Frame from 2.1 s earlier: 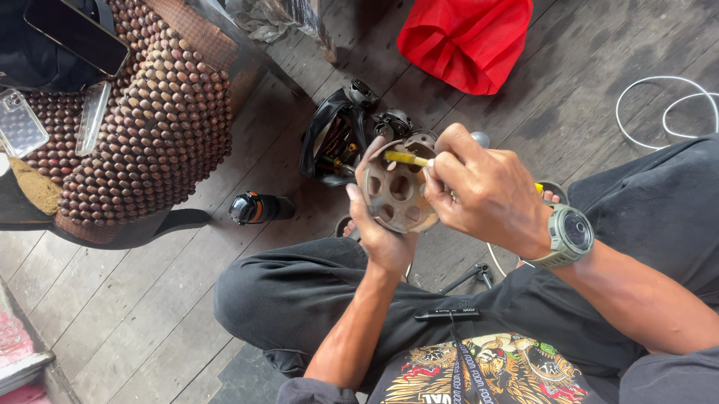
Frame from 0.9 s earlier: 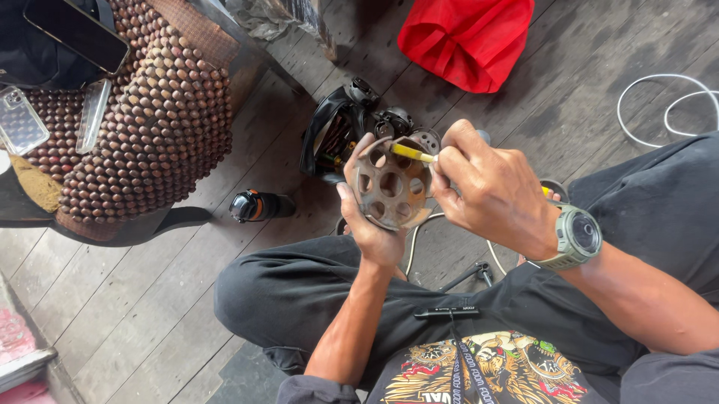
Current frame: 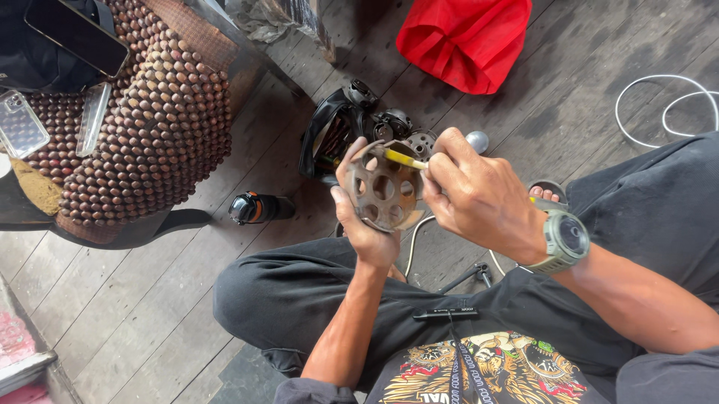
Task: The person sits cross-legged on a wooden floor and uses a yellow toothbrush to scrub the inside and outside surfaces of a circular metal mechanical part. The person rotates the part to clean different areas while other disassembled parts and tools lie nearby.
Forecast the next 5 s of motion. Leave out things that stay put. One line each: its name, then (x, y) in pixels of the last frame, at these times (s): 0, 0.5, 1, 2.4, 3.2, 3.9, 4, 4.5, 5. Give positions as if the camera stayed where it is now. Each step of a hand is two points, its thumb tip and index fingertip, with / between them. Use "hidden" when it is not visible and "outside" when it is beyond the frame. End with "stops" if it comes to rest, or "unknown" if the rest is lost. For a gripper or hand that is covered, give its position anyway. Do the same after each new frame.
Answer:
round perforated metal clutch housing: (385, 187) (379, 183) (376, 185) (394, 186) (396, 187) (403, 192) (403, 192) (404, 191) (395, 187)
yellow toothbrush: (417, 164) (415, 167) (414, 167) (415, 157) (415, 155) (415, 162) (412, 167) (418, 164) (438, 153)
left hand: (330, 189)/(358, 142) (328, 185)/(356, 139) (324, 189)/(351, 141) (341, 174)/(382, 138) (343, 175)/(382, 139) (352, 177)/(394, 143) (354, 178)/(397, 145) (355, 177)/(398, 145) (340, 177)/(379, 139)
right hand: (432, 170)/(444, 179) (431, 175)/(443, 179) (431, 176)/(439, 180) (430, 161)/(443, 172) (436, 159)/(456, 172) (431, 163)/(453, 176) (427, 168)/(449, 181) (431, 165)/(451, 176) (451, 156)/(468, 161)

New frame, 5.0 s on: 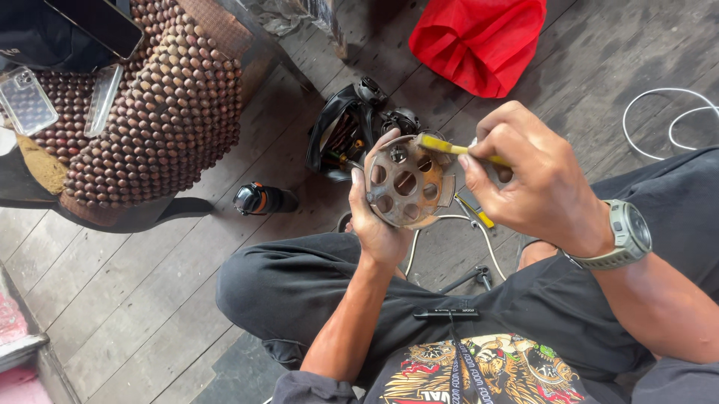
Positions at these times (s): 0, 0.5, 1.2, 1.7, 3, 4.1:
yellow toothbrush: (455, 149) (424, 158) (426, 162) (430, 154) (418, 159) (422, 155)
left hand: (354, 168)/(394, 133) (372, 177)/(392, 134) (364, 187)/(381, 141) (365, 188)/(383, 142) (372, 180)/(400, 163) (376, 177)/(403, 163)
right hand: (467, 153)/(485, 159) (435, 168)/(433, 159) (434, 170)/(445, 175) (443, 164)/(449, 163) (429, 174)/(432, 175) (430, 171)/(433, 171)

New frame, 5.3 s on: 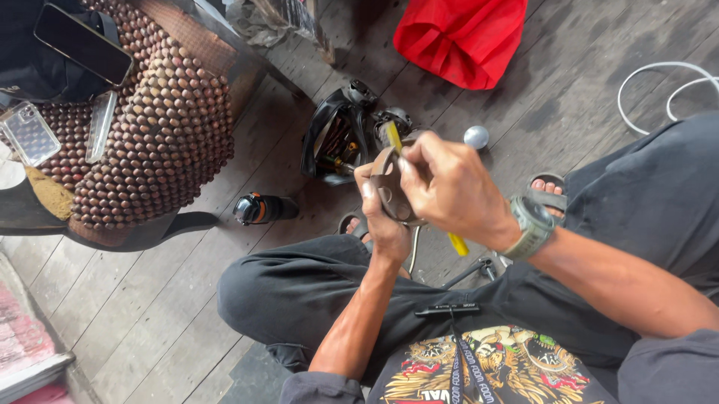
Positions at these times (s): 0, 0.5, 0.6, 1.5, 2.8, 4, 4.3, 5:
round perforated metal clutch housing: (391, 185) (391, 185) (387, 180) (393, 176) (389, 186) (388, 189) (387, 189) (371, 185)
yellow toothbrush: (398, 147) (397, 141) (394, 155) (432, 121) (392, 169) (400, 167) stops
left hand: (364, 188)/(388, 171) (364, 186)/(388, 169) (354, 183)/(379, 168) (345, 172)/(382, 134) (344, 193)/(378, 154) (342, 197)/(374, 158) (342, 195)/(369, 152) (321, 196)/(346, 143)
right hand: (405, 163)/(413, 167) (402, 155)/(411, 159) (397, 172)/(404, 178) (452, 136)/(450, 126) (411, 175)/(407, 170) (419, 173)/(417, 170) (418, 173)/(416, 170) (419, 169)/(416, 180)

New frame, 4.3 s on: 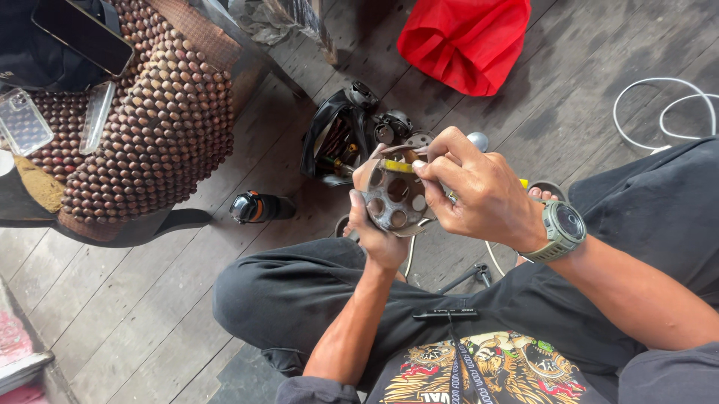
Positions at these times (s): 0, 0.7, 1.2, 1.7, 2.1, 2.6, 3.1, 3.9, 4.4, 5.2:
round perforated metal clutch housing: (397, 191) (381, 186) (385, 189) (390, 193) (391, 190) (389, 186) (387, 183) stops
left hand: (351, 194)/(380, 152) (330, 195)/(358, 143) (332, 201)/(356, 157) (349, 205)/(375, 155) (343, 201)/(368, 153) (338, 197)/(365, 149) (340, 192)/(362, 149) (344, 186)/(365, 144) stops
right hand: (429, 176)/(427, 172) (430, 171)/(428, 182) (430, 170)/(428, 181) (428, 173)/(424, 181) (429, 168)/(423, 176) (428, 163)/(425, 169) (429, 161)/(427, 168) (437, 166)/(437, 169) (431, 169)/(430, 174) (424, 177)/(429, 186)

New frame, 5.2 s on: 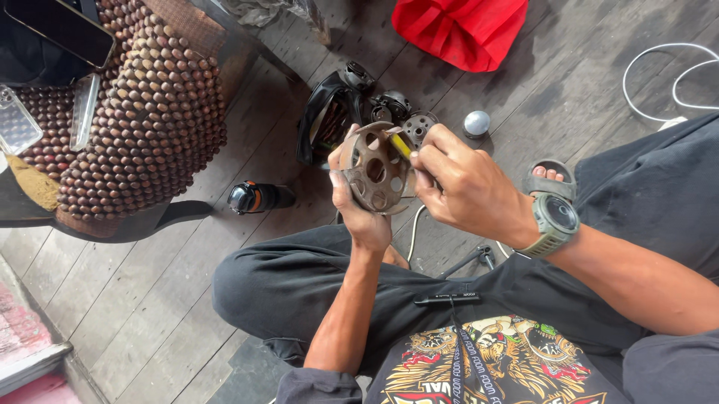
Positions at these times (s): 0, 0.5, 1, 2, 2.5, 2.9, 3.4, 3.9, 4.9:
round perforated metal clutch housing: (377, 169) (382, 169) (385, 171) (392, 168) (394, 167) (394, 169) (394, 169) (395, 170) (387, 169)
left hand: (332, 176)/(354, 133) (339, 184)/(356, 140) (356, 183)/(364, 134) (363, 186)/(373, 137) (364, 183)/(376, 137) (363, 184)/(373, 137) (365, 182)/(373, 133) (363, 186)/(371, 136) (353, 188)/(360, 136)
right hand: (420, 164)/(426, 174) (416, 167)/(420, 168) (415, 166)/(410, 166) (415, 158)/(412, 156) (416, 156)/(412, 154) (418, 165)/(415, 162) (419, 161)/(415, 158) (416, 159)/(412, 156) (412, 169)/(408, 165)

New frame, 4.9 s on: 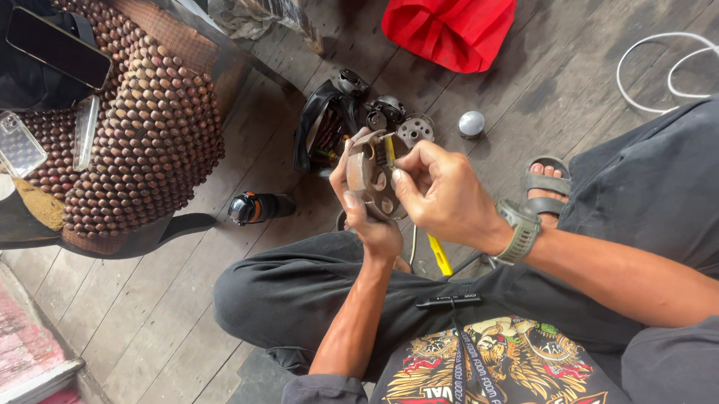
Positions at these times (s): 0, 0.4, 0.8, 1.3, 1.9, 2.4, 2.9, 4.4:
yellow toothbrush: (391, 159) (393, 155) (408, 151) (428, 156) (446, 103) (430, 123) (422, 140) (408, 169)
left hand: (344, 198)/(348, 146) (348, 199)/(353, 147) (322, 185)/(343, 133) (337, 186)/(355, 138) (322, 170)/(348, 130) (324, 175)/(345, 123) (306, 175)/(342, 131) (367, 187)/(374, 129)
right hand: (402, 175)/(397, 172) (402, 171)/(399, 167) (417, 161)/(414, 154) (434, 159)/(441, 156) (456, 117)/(458, 105) (445, 134)/(441, 123) (423, 153)/(429, 139) (421, 179)/(433, 177)

